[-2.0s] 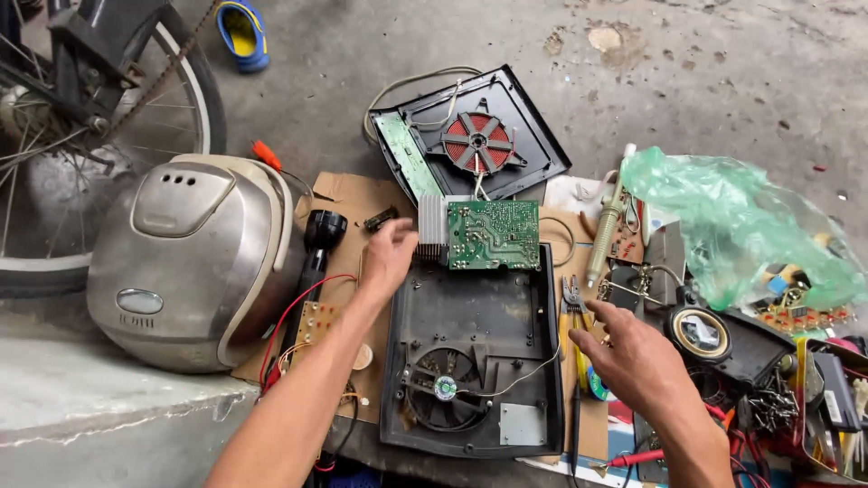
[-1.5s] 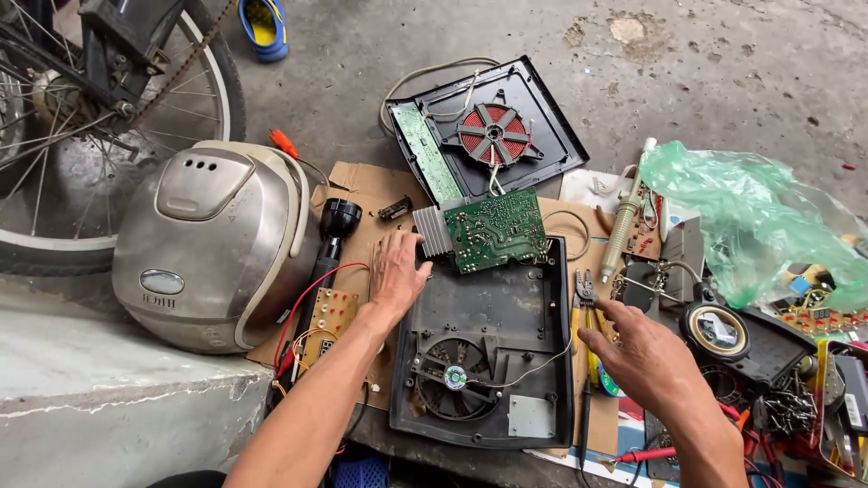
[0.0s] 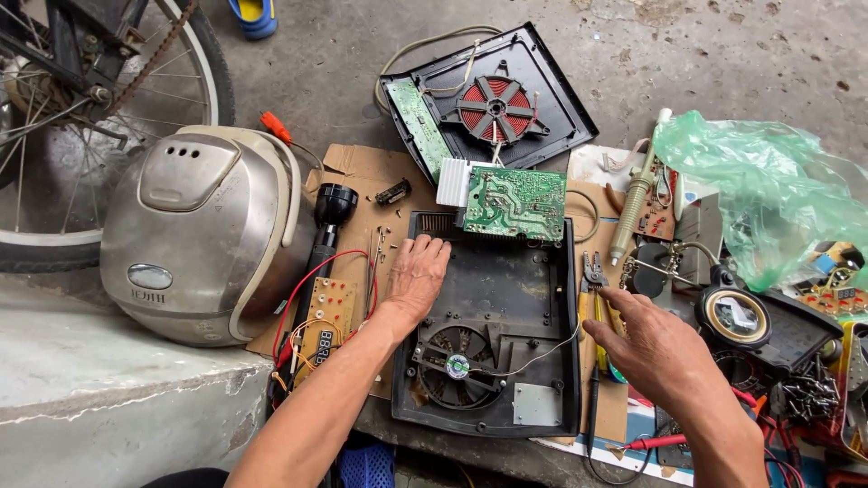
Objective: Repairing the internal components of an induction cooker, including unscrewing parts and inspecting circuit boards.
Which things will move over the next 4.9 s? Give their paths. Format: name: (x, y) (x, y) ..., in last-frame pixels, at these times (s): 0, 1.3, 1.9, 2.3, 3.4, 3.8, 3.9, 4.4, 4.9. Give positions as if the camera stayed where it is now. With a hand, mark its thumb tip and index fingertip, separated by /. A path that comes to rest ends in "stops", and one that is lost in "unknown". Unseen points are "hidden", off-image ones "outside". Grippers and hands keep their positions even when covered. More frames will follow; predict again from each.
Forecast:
left hand: (439, 260)/(445, 244) (429, 271)/(422, 256) (427, 268)/(430, 264) (426, 274)/(428, 278) (389, 277)/(380, 277) (370, 299)/(369, 294) (366, 301)/(371, 295) (387, 299)/(397, 293) (382, 300)/(393, 287)
right hand: (592, 326)/(606, 297) (599, 330)/(613, 297) (593, 331)/(607, 298) (528, 354)/(536, 315) (456, 270)/(464, 271) (436, 279)/(435, 268) (435, 279)/(438, 271) (374, 329)/(373, 322) (377, 363)/(364, 350)

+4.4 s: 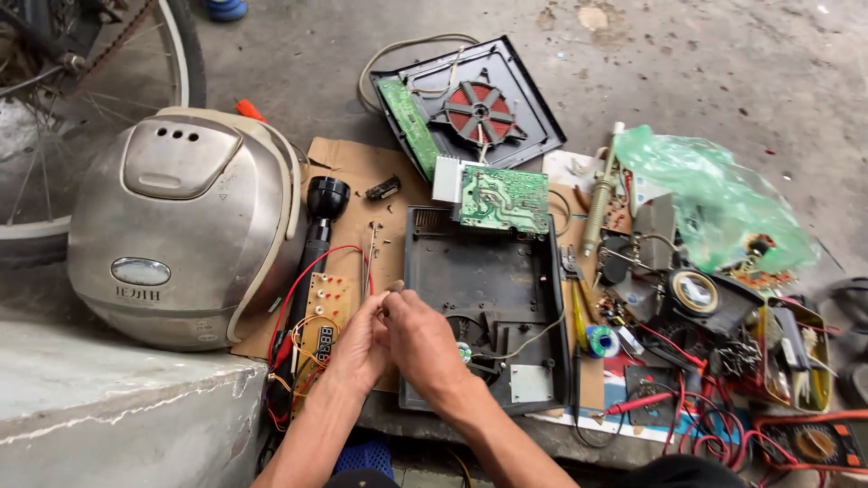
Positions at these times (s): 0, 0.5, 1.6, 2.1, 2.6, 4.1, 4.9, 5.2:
left hand: (386, 292)/(392, 287) (381, 294)/(389, 282) (356, 228)/(369, 229) (369, 243)/(376, 240) (373, 280)/(385, 274) (365, 293)/(369, 281) (363, 290)/(365, 287) (342, 263)/(345, 249)
right hand: (385, 319)/(385, 313) (402, 349)/(388, 337) (530, 306)/(537, 283) (536, 307)/(542, 284) (533, 306)/(540, 284) (524, 317)/(533, 292) (523, 314)/(530, 290) (558, 300)/(553, 279)

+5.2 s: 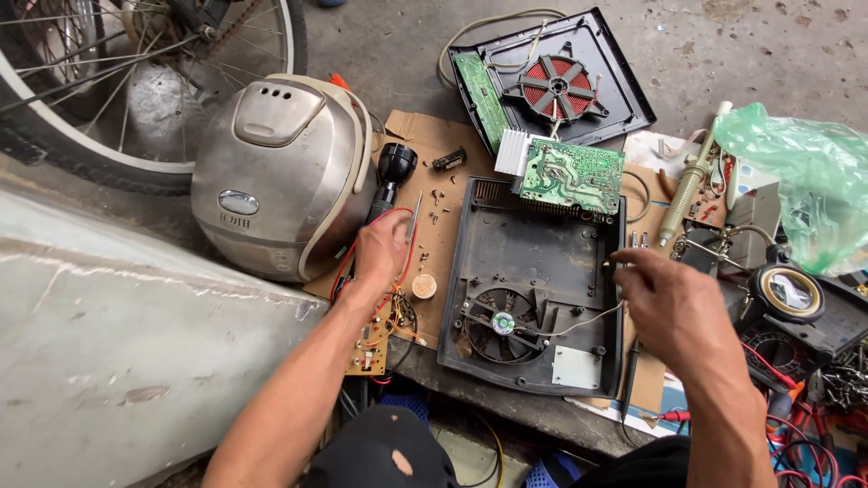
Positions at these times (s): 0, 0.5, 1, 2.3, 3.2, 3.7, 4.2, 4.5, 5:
left hand: (408, 231)/(412, 220) (392, 181)/(402, 166) (474, 336)/(487, 321) (514, 388)/(520, 409) (521, 301)/(506, 278) (536, 291)/(511, 280) (525, 292)/(512, 277) stops
right hand: (618, 283)/(616, 263) (672, 316)/(666, 289) (702, 356)/(702, 332) (750, 405)/(750, 369) (715, 286)/(717, 269) (706, 290)/(710, 274) (712, 296)/(721, 284) (720, 302)/(731, 281) (703, 296)/(713, 281)

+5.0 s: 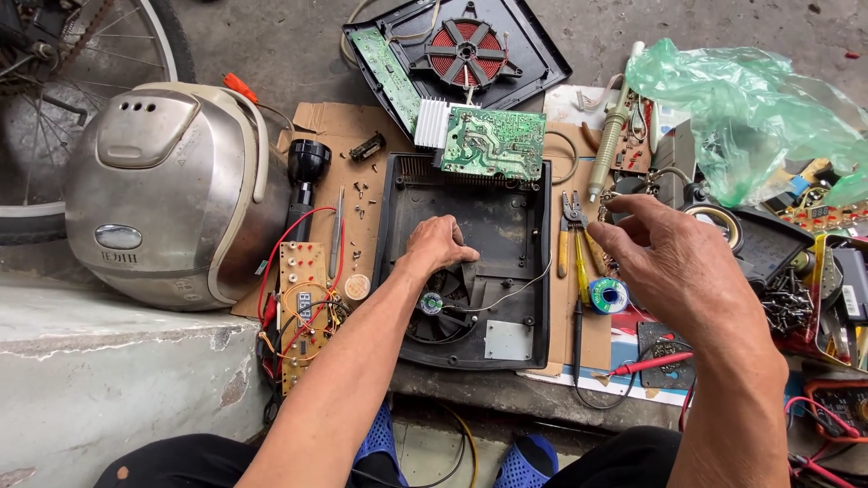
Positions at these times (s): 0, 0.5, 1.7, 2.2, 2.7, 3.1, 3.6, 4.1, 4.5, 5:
left hand: (473, 260)/(455, 246) (473, 253)/(453, 247) (476, 257)/(465, 251) (482, 244)/(465, 217) (510, 272)/(509, 235) (502, 269)/(516, 237) (480, 259)/(495, 238) (541, 362)/(527, 368) (548, 363)/(537, 354) (432, 369)/(471, 348)
right hand: (601, 231)/(617, 215) (608, 236)/(623, 218) (581, 239)/(598, 224) (615, 245)/(625, 234) (627, 250)/(636, 237) (637, 253)/(644, 240) (667, 263)/(668, 235) (717, 305)/(721, 283) (720, 376)/(719, 358) (561, 337)/(576, 311)

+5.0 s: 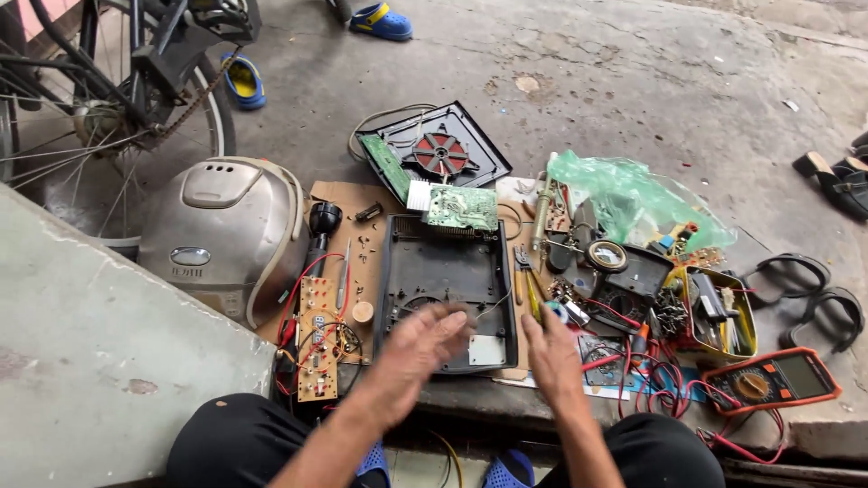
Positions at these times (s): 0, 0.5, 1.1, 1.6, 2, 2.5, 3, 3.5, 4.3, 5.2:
left hand: (447, 308)/(467, 308) (351, 234)/(367, 211) (395, 270)/(377, 276) (366, 285)/(383, 262) (377, 296)/(377, 283) (384, 298)/(379, 289) (384, 304)/(383, 291) (423, 236)/(422, 228) (424, 225)/(417, 219) (434, 220)/(416, 217)
right hand: (524, 319)/(533, 309) (509, 229)/(525, 217) (507, 289)/(513, 271) (504, 291)/(511, 273) (502, 291)/(508, 272) (502, 293)/(506, 274) (501, 294)/(504, 274) (512, 236)/(515, 235) (503, 221)/(514, 220) (491, 225)/(506, 218)

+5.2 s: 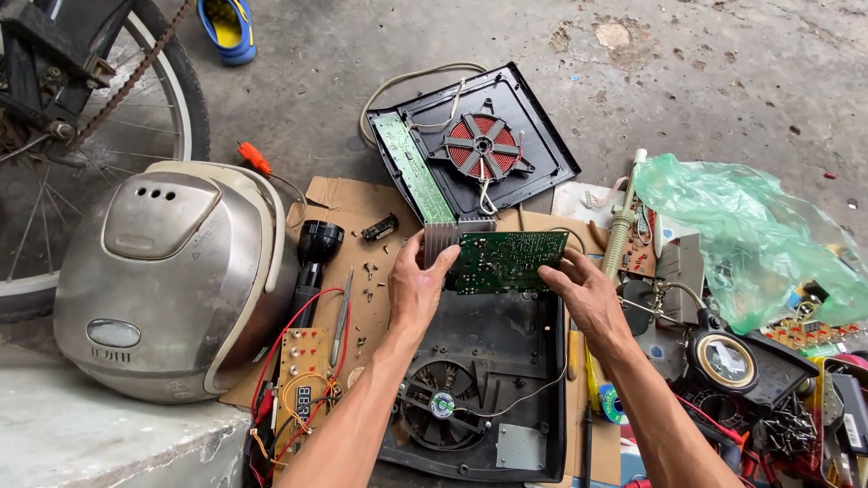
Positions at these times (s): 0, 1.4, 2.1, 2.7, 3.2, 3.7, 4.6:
green circuit board with silver heatsink: (495, 259) (510, 236) (503, 332) (486, 339) (476, 337) (470, 329) (472, 330)
left hand: (458, 249)/(433, 234) (474, 209)/(443, 197) (448, 346)/(427, 303) (418, 355)/(417, 319) (402, 349)/(409, 317) (405, 333)/(401, 314) (408, 337)/(418, 318)
right hand: (541, 268)/(562, 247) (584, 246)/(580, 229) (567, 347)/(568, 326) (539, 372)/(542, 324) (532, 369)/(539, 322) (521, 357)/(536, 321) (510, 354)/(522, 322)

